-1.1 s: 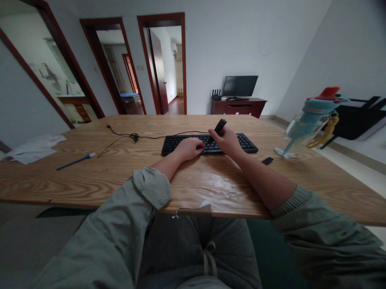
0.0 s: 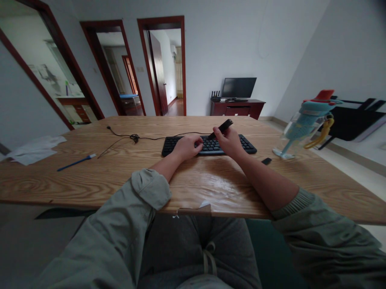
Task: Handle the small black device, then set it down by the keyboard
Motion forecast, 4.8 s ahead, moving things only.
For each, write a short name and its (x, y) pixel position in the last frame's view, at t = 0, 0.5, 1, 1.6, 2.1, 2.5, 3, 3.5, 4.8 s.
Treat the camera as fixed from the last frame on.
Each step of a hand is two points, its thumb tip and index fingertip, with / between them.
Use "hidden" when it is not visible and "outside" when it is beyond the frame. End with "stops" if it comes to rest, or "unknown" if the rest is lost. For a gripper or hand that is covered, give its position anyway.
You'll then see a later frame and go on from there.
slim black handheld device: (221, 129) (220, 133) (221, 131) (221, 129) (221, 128) (221, 129) (221, 132) (219, 132) (221, 151)
right hand: (214, 129)/(217, 135) (214, 132)/(216, 137) (216, 130)/(218, 136) (218, 129)/(220, 131) (217, 129)/(220, 131) (217, 130)/(219, 131) (217, 132)/(216, 133) (215, 133)/(215, 133) (215, 156)/(212, 151)

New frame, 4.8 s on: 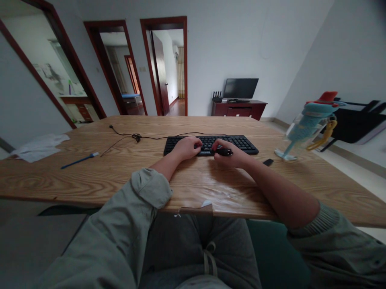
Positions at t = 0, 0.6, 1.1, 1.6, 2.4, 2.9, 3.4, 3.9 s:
slim black handheld device: (223, 151) (226, 144) (223, 136) (219, 134) (215, 131) (209, 132) (203, 133) hidden
left hand: (200, 148)/(202, 147) (208, 152)/(208, 151) (210, 151)/(207, 150) (197, 145)/(195, 144) (195, 144)/(194, 145) (195, 144)/(194, 145) (195, 147)/(195, 148) (200, 149)/(200, 146)
right hand: (216, 157)/(214, 151) (220, 153)/(218, 148) (211, 132)/(214, 136) unknown

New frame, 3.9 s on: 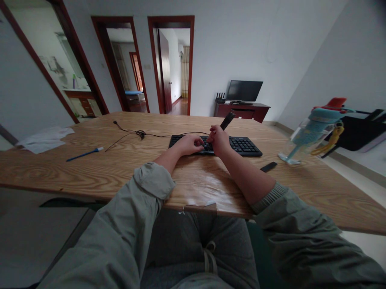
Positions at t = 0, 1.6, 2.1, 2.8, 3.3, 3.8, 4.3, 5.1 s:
slim black handheld device: hidden (228, 126) (229, 128) (225, 127) (209, 140) (204, 170) (260, 149) (268, 150)
left hand: (204, 149)/(204, 145) (214, 145)/(209, 145) (214, 145)/(208, 145) (213, 144)/(211, 142) (190, 132)/(189, 131) (183, 135)/(183, 136) (185, 140)/(184, 139) (183, 141)/(182, 141)

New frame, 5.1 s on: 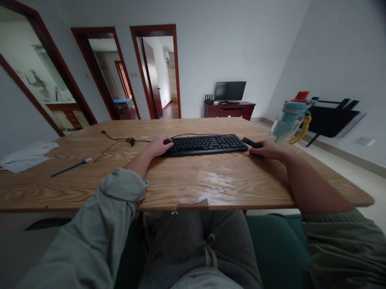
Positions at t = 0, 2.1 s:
slim black handheld device: (252, 144) (264, 153)
right hand: (247, 151)/(252, 153) (292, 120)/(298, 118)

